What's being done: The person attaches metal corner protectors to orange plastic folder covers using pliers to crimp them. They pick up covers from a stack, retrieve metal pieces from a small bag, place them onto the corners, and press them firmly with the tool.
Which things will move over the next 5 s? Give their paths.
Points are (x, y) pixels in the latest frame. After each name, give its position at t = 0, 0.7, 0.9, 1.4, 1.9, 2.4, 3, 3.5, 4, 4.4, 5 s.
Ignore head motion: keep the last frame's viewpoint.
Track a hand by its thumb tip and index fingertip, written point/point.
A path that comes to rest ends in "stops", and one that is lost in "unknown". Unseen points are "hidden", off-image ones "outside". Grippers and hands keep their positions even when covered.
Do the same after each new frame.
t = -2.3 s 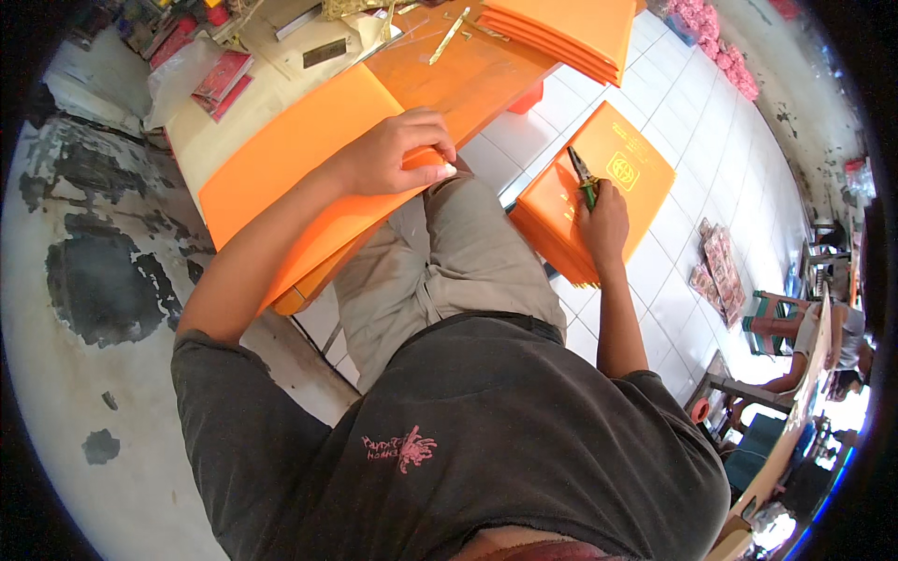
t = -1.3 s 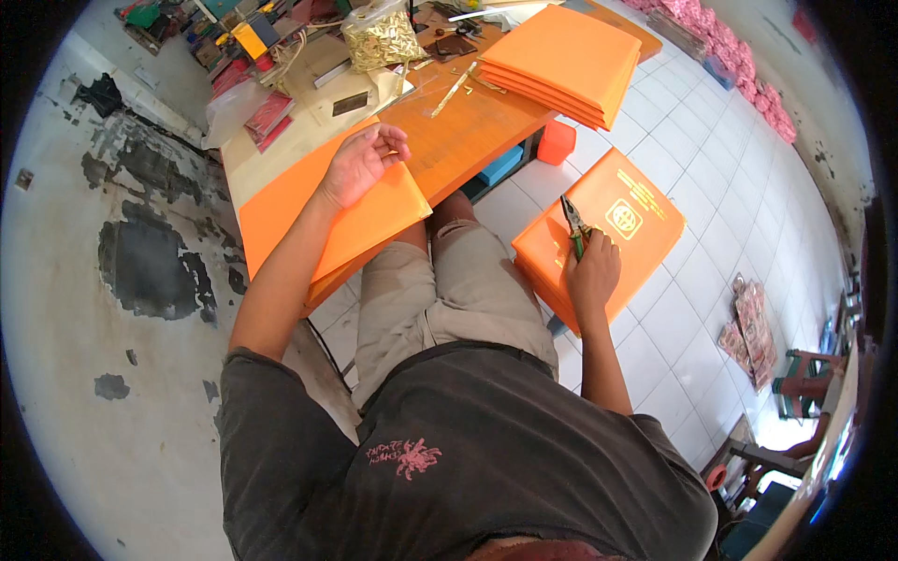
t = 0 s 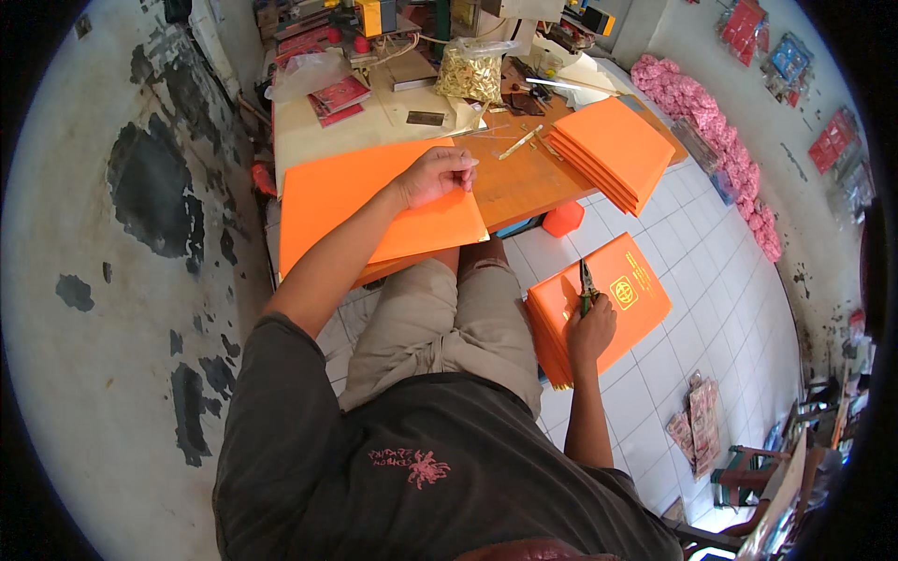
green-handled pliers: (586, 292) (585, 289) (589, 295) (586, 307) (589, 312) (596, 315) (591, 310) stops
left hand: (470, 159)/(464, 170) (467, 162)/(461, 174) (472, 168)/(468, 179) (472, 202)/(463, 208) (489, 208)/(473, 213) (496, 218)/(485, 214) (490, 232)/(482, 219) (489, 229)/(480, 217) (487, 228)/(480, 215) stops
right hand: (583, 304)/(596, 302) (583, 301)/(595, 302) (585, 307)/(597, 302) (581, 320)/(596, 311) (585, 322)/(598, 315) (593, 323)/(604, 320) (588, 322)/(599, 314) stops

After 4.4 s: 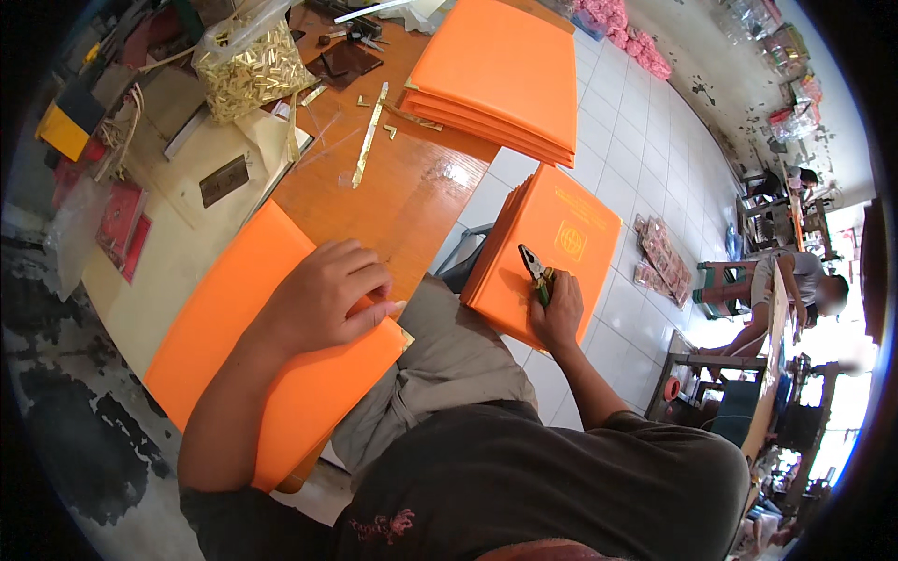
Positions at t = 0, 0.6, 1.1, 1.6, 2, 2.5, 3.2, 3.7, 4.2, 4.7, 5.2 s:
orange folder cover with gold corners: (267, 341) (267, 341) (267, 341) (267, 341) (266, 331) (263, 326) (269, 329) (269, 329) (269, 329) (269, 329) (267, 322)
green-handled pliers: (540, 279) (540, 273) (534, 274) (534, 273) (538, 269) (537, 263) (546, 265) (558, 253) (552, 257) stops
left hand: (394, 307)/(376, 294) (389, 306)/(374, 290) (389, 308)/(362, 295) (388, 306)/(364, 295) (378, 260)/(354, 257) (364, 209)/(337, 213) (366, 210)/(342, 212) (367, 212)/(345, 213) (362, 206)/(346, 204) (261, 259)/(247, 240) (190, 350)/(168, 347)
right hand: (539, 291)/(550, 278) (538, 288)/(551, 272) (536, 290)/(548, 275) (536, 289)/(549, 275) (539, 285)/(549, 273) (537, 279)/(549, 273) (540, 280)/(553, 271) (549, 270)/(569, 261) (536, 281)/(554, 261) (380, 441)/(357, 429) (348, 452)/(327, 450)

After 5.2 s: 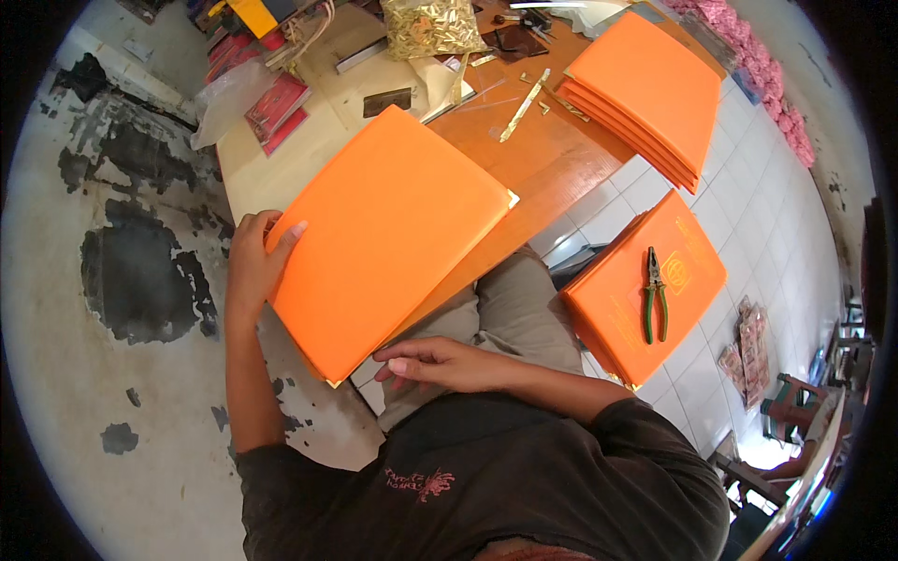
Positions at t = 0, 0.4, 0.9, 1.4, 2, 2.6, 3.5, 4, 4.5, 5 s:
orange folder cover with gold corners: (379, 236) (377, 249) (375, 264) (391, 224) (412, 237) (414, 234) (424, 235) (442, 213) (440, 219) (427, 226)
left hand: (299, 226)/(279, 219) (292, 234)/(271, 254) (269, 274)/(274, 297) (299, 286)/(314, 296) (340, 296)/(324, 316) (494, 287)/(507, 245) (537, 314)/(537, 268) (550, 310)/(548, 264) (548, 315)/(548, 263) (538, 322)/(551, 277)
right hand: (396, 364)/(376, 362) (387, 369)/(372, 367) (411, 392)/(400, 366) (484, 276)/(474, 277) (518, 234)/(516, 255) (572, 281)/(566, 286) (685, 535)/outside (604, 549)/outside (510, 537)/(450, 528) (420, 482)/(367, 456)

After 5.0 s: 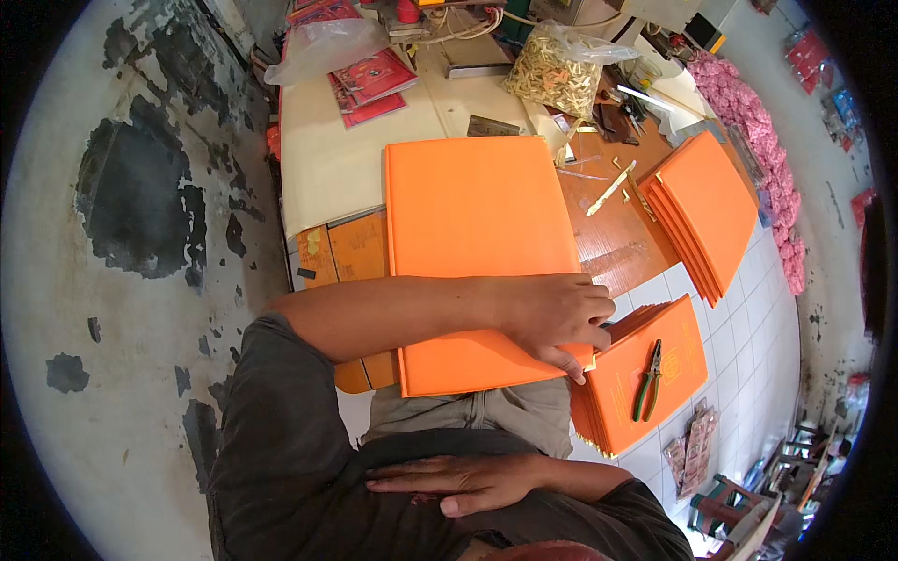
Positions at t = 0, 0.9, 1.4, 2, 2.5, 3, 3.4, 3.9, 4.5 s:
green-handled pliers: (652, 373) (652, 373) (652, 373) (650, 372) (648, 375) (611, 407) (607, 408) stops
left hand: (575, 385)/(593, 348) (570, 389)/(589, 370) (567, 388)/(588, 369) (566, 382)/(587, 367) (564, 379)/(588, 358) (558, 377)/(582, 350) (565, 374)/(585, 349) (575, 366)/(588, 348) (572, 370)/(591, 357)
right hand: (449, 516)/(378, 480) (430, 502)/(377, 473) (457, 496)/(408, 466) (644, 387)/(657, 374) (639, 388)/(656, 384) (601, 419)/(594, 412) (600, 423)/(603, 404) (596, 425)/(597, 408) (597, 425)/(601, 402)

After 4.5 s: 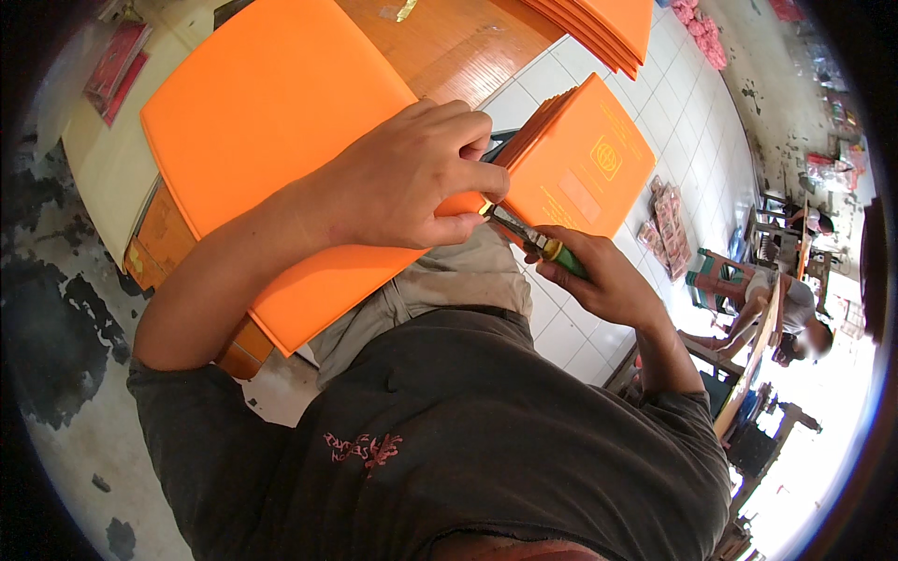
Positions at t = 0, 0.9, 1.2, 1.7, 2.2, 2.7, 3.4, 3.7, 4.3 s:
green-handled pliers: (542, 244) (552, 221) (553, 217) (556, 212) (557, 210) stops
right hand: (542, 268)/(534, 236) (564, 244)/(543, 208) (567, 238)/(545, 204) (571, 230)/(547, 199) (568, 228)/(558, 207) (567, 232)/(569, 211) stops

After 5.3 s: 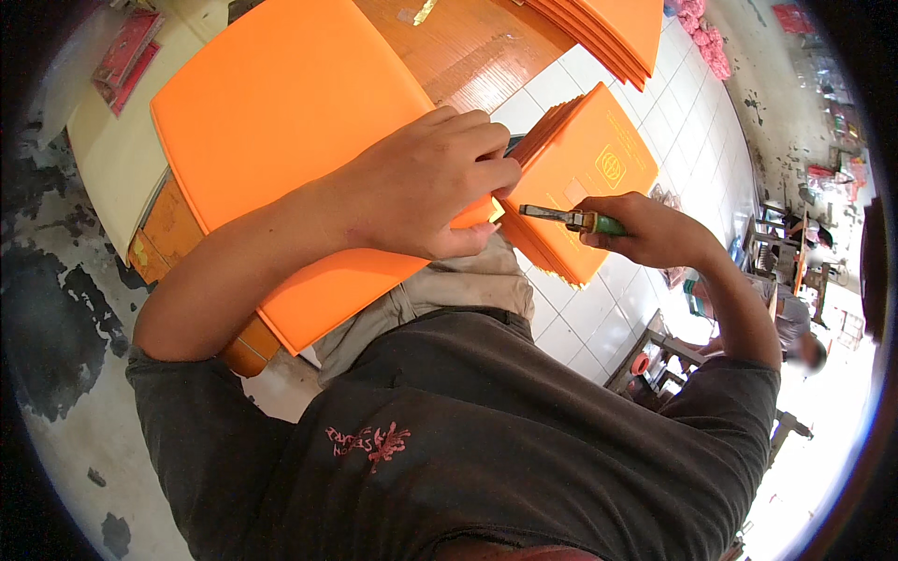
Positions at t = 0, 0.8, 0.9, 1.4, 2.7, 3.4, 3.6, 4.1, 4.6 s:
orange folder cover with gold corners: (305, 157) (308, 154) (310, 152) (315, 153) (329, 152) (306, 152) stops
green-handled pliers: (581, 220) (585, 225) (580, 229) (571, 231) (566, 220) (558, 235) (561, 231) stops
left hand: (483, 223)/(493, 190) (482, 220)/(494, 191) (486, 225)/(497, 187) (482, 252)/(516, 180) (476, 195)/(472, 179) (490, 193)/(485, 177) stops
right hand: (584, 240)/(585, 225) (571, 243)/(560, 234) (568, 247)/(558, 233) (561, 252)/(554, 241) (559, 236)/(551, 225) (557, 254)/(549, 229) (562, 252)/(556, 226) (568, 247)/(565, 224) (570, 248)/(570, 226)

